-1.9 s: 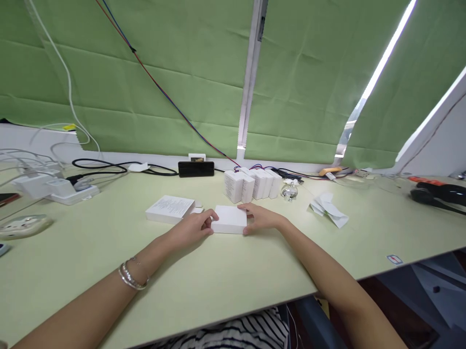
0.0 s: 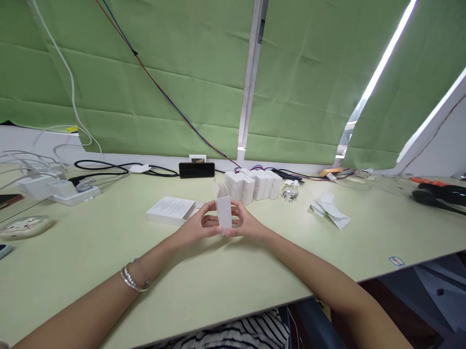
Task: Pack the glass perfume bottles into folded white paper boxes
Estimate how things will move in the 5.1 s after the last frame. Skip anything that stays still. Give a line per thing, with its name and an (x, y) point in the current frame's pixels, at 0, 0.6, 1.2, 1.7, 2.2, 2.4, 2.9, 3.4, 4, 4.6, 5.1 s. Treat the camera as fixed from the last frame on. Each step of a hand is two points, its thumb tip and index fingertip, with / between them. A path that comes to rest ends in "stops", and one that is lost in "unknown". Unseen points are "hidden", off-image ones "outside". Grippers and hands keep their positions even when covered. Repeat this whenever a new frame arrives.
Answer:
plain white cardboard insert: (224, 208) (234, 206) (237, 200) (239, 199) (245, 199) (243, 198) (241, 199) (239, 200) hidden hidden hidden
white paper box with printed text: (172, 209) (176, 212) (208, 217) (213, 216) (218, 219) (219, 219) (220, 220) (220, 219) (218, 214) (217, 214) (208, 209)
left hand: (223, 228)/(223, 203) (188, 225)/(187, 192) (214, 235)/(211, 208) (220, 233)/(215, 204) (225, 235)/(218, 205) (227, 237)/(220, 205) (228, 237)/(221, 205) (228, 235)/(220, 206) (227, 228)/(216, 206) (225, 224)/(218, 190) (202, 198)/(208, 196)
right hand: (225, 236)/(226, 204) (228, 224)/(231, 195) (230, 228)/(229, 201) (230, 227)/(232, 199) (231, 227)/(225, 206) (233, 226)/(224, 207) (235, 222)/(233, 201) (244, 211)/(247, 185) (231, 220)/(222, 218) (225, 225)/(214, 227) (230, 220)/(216, 223)

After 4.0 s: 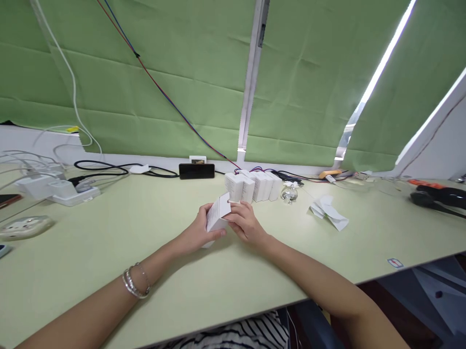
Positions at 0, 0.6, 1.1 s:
white paper box with printed text: (218, 215) (218, 215) (208, 210)
left hand: (227, 229)/(216, 207) (225, 225)/(218, 191) (203, 199)/(208, 197)
right hand: (231, 221)/(222, 219) (225, 226)/(213, 228) (229, 221)/(216, 224)

